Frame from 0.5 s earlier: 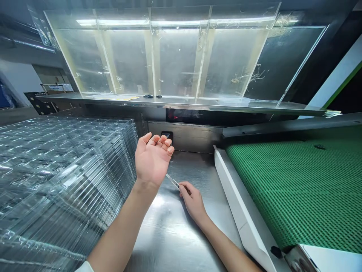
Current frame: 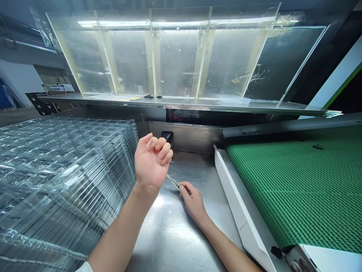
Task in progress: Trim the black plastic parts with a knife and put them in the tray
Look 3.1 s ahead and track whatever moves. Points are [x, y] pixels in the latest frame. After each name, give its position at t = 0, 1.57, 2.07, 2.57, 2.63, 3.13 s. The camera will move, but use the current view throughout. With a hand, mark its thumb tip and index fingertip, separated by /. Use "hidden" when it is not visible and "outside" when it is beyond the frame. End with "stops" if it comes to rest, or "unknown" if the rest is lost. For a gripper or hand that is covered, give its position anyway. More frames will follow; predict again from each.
silver utility knife: [175, 183] [176, 184] [174, 184] [175, 185] [175, 186] [185, 180]
right hand: [181, 186]/[176, 189] [182, 187]/[177, 190] [181, 187]/[177, 190] [182, 187]/[176, 191] [182, 187]/[176, 191] [189, 181]/[184, 182]

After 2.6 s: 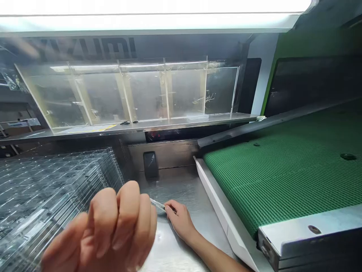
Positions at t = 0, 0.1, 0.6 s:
silver utility knife: [159, 206] [160, 206] [169, 197]
left hand: [90, 202]/[96, 238] [92, 195]/[98, 233] [97, 173]/[107, 210]
right hand: [167, 206]/[162, 211] [166, 206]/[162, 211] [172, 197]/[169, 200]

